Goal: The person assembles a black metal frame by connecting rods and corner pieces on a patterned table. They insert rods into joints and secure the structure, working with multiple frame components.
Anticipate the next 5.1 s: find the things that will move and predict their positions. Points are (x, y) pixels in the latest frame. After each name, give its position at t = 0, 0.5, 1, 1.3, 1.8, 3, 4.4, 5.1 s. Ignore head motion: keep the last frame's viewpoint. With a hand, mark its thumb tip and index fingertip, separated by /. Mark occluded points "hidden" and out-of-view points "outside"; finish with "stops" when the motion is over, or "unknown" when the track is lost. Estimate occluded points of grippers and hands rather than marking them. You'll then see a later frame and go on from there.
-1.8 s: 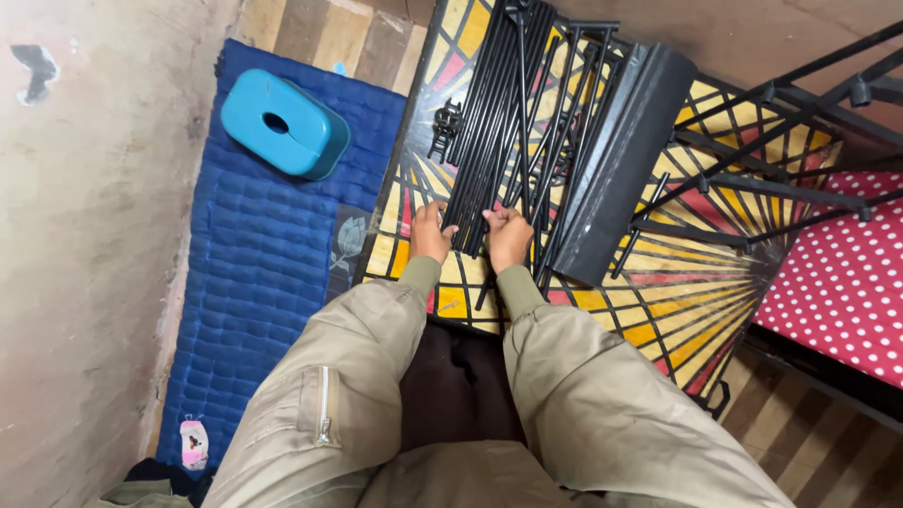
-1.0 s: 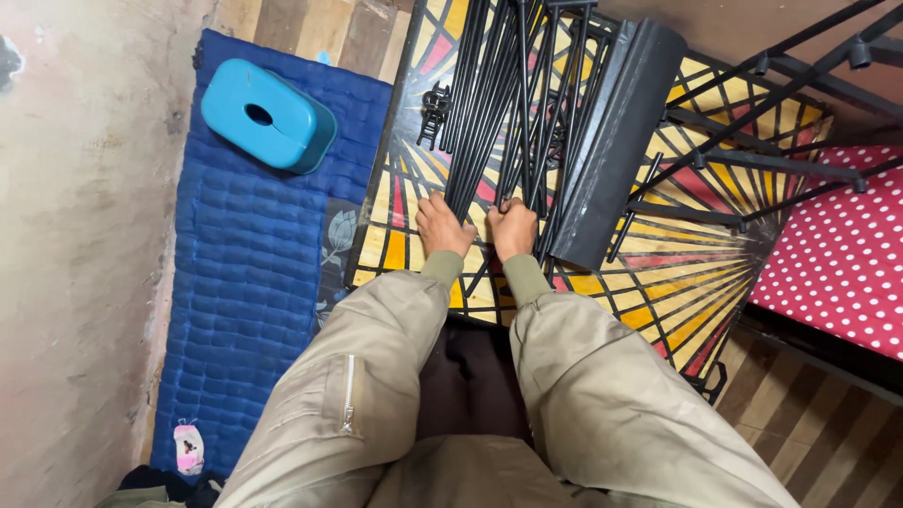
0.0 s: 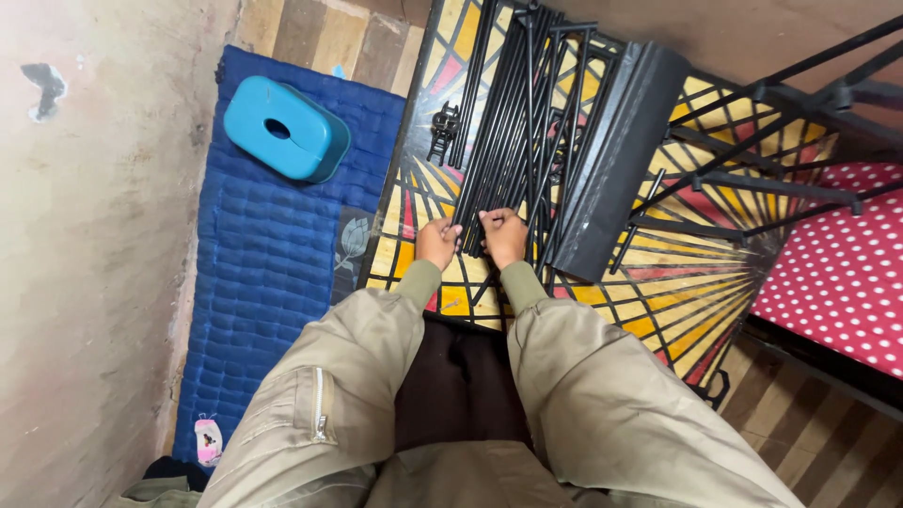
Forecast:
black metal rod: (484, 134) (499, 188) outside outside outside hidden hidden outside
black metal rod: (490, 135) (504, 191) outside outside outside hidden hidden outside
black ladder-shaped rack side frame: (797, 162) (797, 162) (797, 162) (797, 162) (852, 128) outside (780, 190) (757, 211)
left hand: (459, 228)/(457, 221) (468, 294)/(470, 284) (590, 247)/(615, 192) outside outside unknown
right hand: (481, 215)/(486, 222) (508, 160)/(496, 156) outside outside outside unknown

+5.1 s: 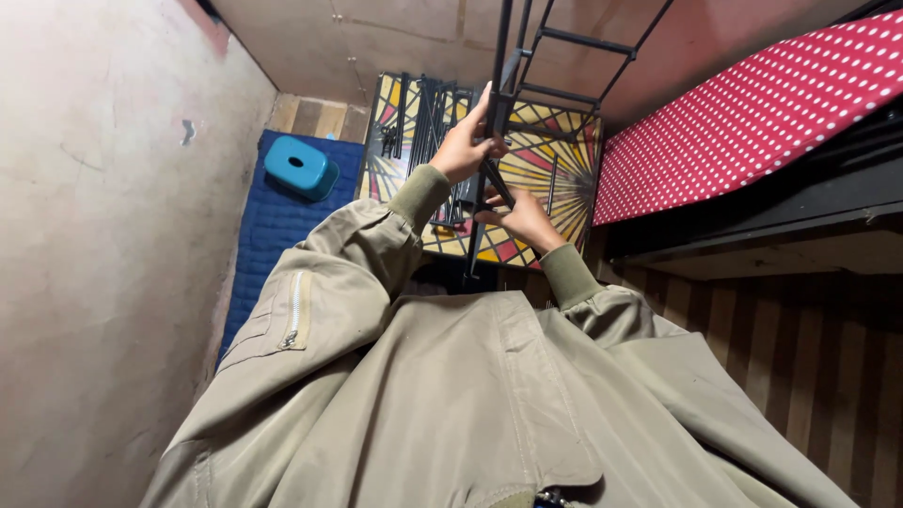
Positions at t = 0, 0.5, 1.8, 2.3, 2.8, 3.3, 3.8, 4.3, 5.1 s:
black metal rod: (505, 198) (534, 207) (568, 226) (599, 223) (618, 231) (623, 241) (601, 227) (622, 238) (624, 195)
black metal rod: (501, 190) (528, 181) (534, 197) (543, 195) (537, 201) (530, 206) (523, 207) (538, 214) (544, 163)
black ladder-shaped rack side frame: (497, 120) (499, 164) (448, 164) (423, 130) (423, 122) (429, 124) (418, 123) (434, 122) (437, 131)
left hand: (496, 141)/(491, 85) (497, 171)/(500, 135) (442, 145)/(465, 137) (448, 141)/(467, 135) (448, 147)/(466, 142) (445, 167)/(461, 162) (435, 157)/(453, 154) (450, 158)/(466, 151) (455, 132)/(466, 140)
right hand: (480, 220)/(483, 197) (502, 182)/(501, 178) (502, 193)/(503, 199) (501, 193)/(505, 193) (491, 193)/(496, 195) (479, 204)/(489, 219) (467, 210)/(475, 196) (475, 203)/(483, 216) (506, 163)/(520, 157)

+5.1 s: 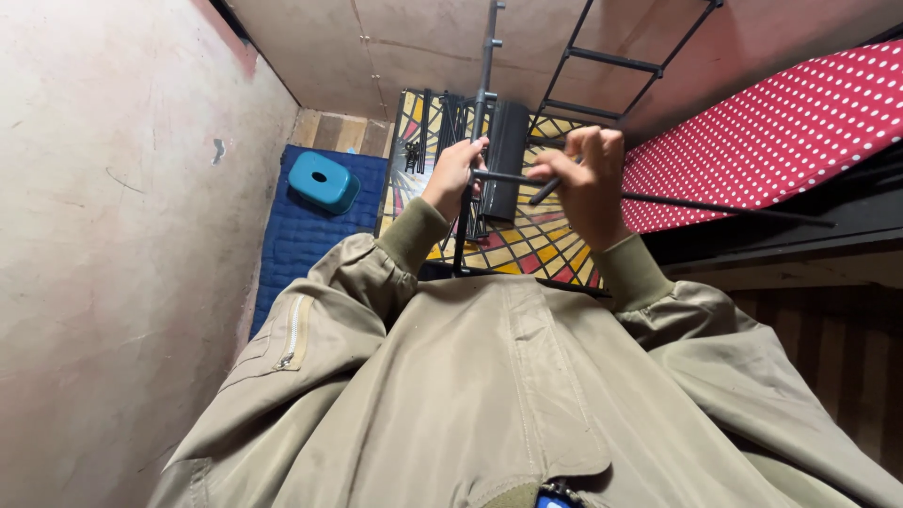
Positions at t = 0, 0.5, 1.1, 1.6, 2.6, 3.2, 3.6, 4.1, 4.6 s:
black metal rod: (649, 199) (623, 171) (592, 161) (552, 188) (616, 141) (706, 94) (708, 100) outside outside
black metal rod: (571, 169) (597, 126) (623, 155) (582, 200) (478, 179) (555, 142) (541, 107) (632, 179) (646, 178)
black ladder-shaped rack side frame: (477, 141) (465, 146) (437, 178) (413, 178) (456, 145) (506, 127) (493, 112) (469, 92) (454, 93)
left hand: (479, 142)/(489, 149) (462, 130)/(463, 144) (440, 137)/(440, 156) (428, 159)/(429, 174) (470, 67)/(483, 103) (490, 154)/(510, 150) (471, 137)/(486, 122) (451, 109)/(478, 106) (442, 116)/(466, 101)
right hand: (534, 170)/(548, 164) (653, 141)/(640, 148) (712, 127)/(730, 136) (553, 181)/(564, 173) (454, 191)/(464, 191) (517, 96)/(519, 110) (534, 74)/(519, 88) (546, 147)/(543, 134) (541, 157)/(541, 142)

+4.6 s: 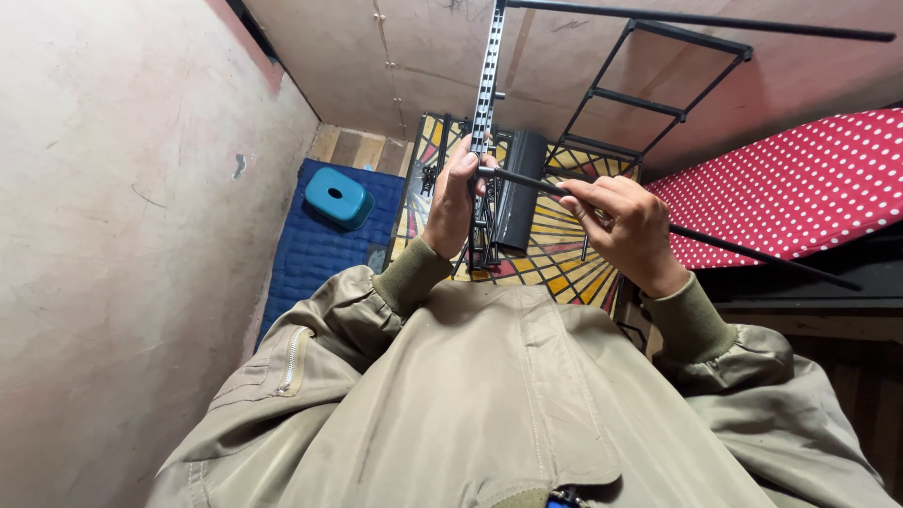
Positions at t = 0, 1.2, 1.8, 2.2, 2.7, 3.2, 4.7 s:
black metal rod: (698, 20) (719, 51) (708, 80) (672, 62) (684, 67) (500, 177) (470, 198)
black metal rod: (669, 229) (684, 244) (672, 252) (661, 224) (674, 220) (512, 255) (505, 106)
black ladder-shaped rack side frame: (483, 134) (501, 150) (497, 150) (480, 145) (488, 157) (504, 78) (683, 173)
left hand: (469, 156)/(493, 140) (459, 159)/(489, 154) (476, 176)/(488, 151) (468, 167)/(484, 151) (466, 165)/(490, 165) (402, 173)/(427, 175) (554, 184)/(559, 156)
right hand: (564, 200)/(565, 185) (550, 209)/(555, 199) (546, 209)/(545, 222) (529, 201)/(540, 191) (519, 196)/(530, 185) (544, 263)/(549, 238) (625, 234)/(624, 236)

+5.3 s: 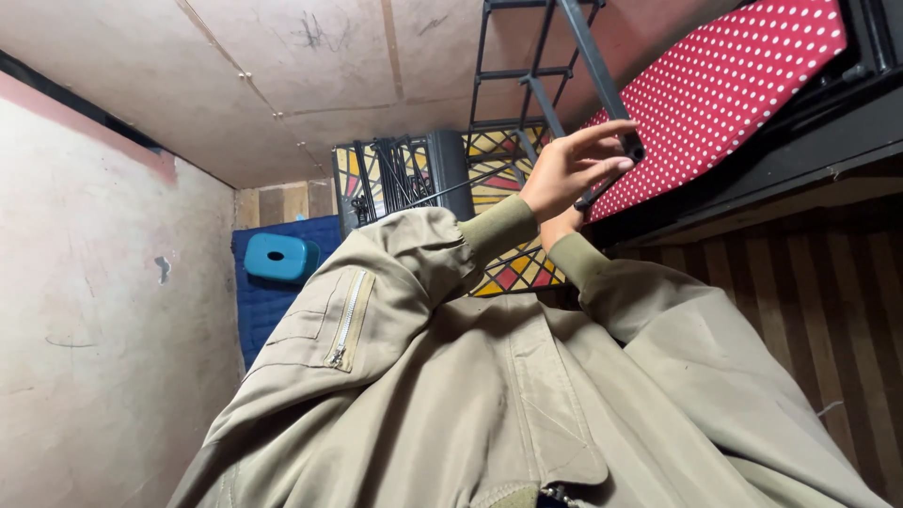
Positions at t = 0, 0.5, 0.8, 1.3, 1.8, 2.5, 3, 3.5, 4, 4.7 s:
black metal rod: hidden hidden hidden (485, 249) (461, 271) (467, 271) (474, 270) hidden hidden (470, 263)
black metal rod: (451, 189) (457, 192) (461, 194) (466, 197) (462, 201) (464, 198) (483, 198) (485, 189) (477, 195) (461, 193)
black ladder-shaped rack side frame: (557, 141) (563, 183) (572, 179) (573, 184) (569, 200) (574, 211) (581, 209) (580, 202) (577, 212) (564, 188)
black ladder-shaped rack side frame: (522, 73) (522, 73) (522, 73) (522, 73) (522, 73) (522, 73) (527, 38) (541, 41) (537, 81) (412, 120)
left hand: (624, 166)/(631, 123) (604, 183)/(619, 160) (603, 207)/(618, 190) (506, 184)/(514, 169) (403, 191)/(404, 177) (427, 123)/(427, 108) (486, 43)/(491, 7) (513, 35)/(511, 8) (521, 74)/(523, 59) (383, 158)/(377, 142)
right hand: (523, 203)/(526, 198) (560, 253)/(561, 259) (623, 159)/(619, 157) (609, 179)/(609, 164) (612, 196)/(620, 177) (611, 199)/(642, 167) (615, 193)/(643, 169) (619, 191)/(650, 170) (620, 200)/(649, 179) (601, 202)/(637, 171)

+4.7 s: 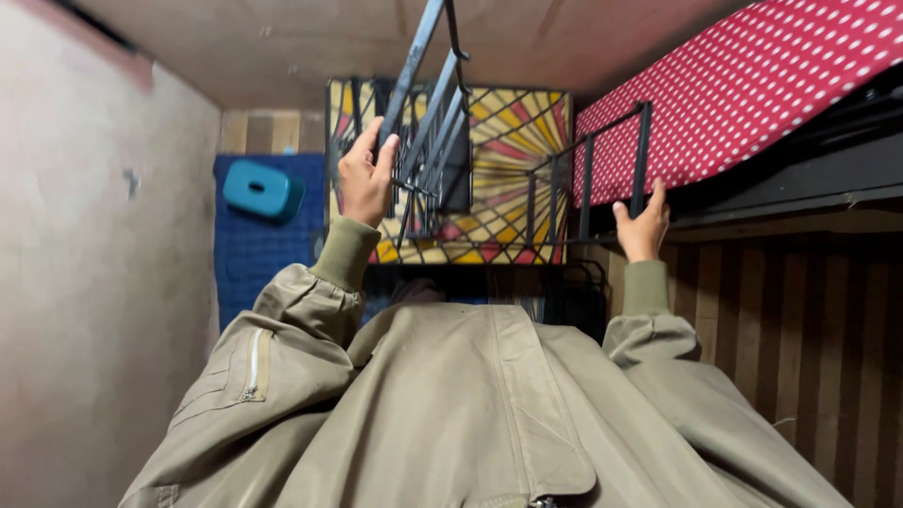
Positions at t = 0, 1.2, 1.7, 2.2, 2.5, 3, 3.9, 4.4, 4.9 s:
black metal rod: (459, 241) (459, 241) (459, 241) (459, 241) (459, 241) (459, 241) (475, 260) (479, 263) (484, 261)
black ladder-shaped rack side frame: (581, 186) (580, 177) (590, 195) (589, 221) (583, 228) stops
black ladder-shaped rack side frame: (430, 106) (343, 208) (373, 309) (391, 297) (386, 288) (345, 306) (337, 306) (337, 309) (348, 304)
left hand: (392, 138)/(387, 118) (343, 189)/(336, 175) (375, 220)/(344, 191) (403, 218)/(382, 201) (381, 231)/(387, 221) (337, 260)/(347, 255) (333, 260)/(344, 250) (332, 255)/(344, 245) (374, 265)/(363, 242)
right hand: (618, 207)/(662, 180) (621, 205)/(657, 178) (627, 219)/(664, 219) (610, 228)/(624, 215) (601, 246)/(609, 231) (484, 256)/(481, 250) (394, 270)/(386, 263) (386, 281)/(387, 266) (385, 269)/(379, 261)

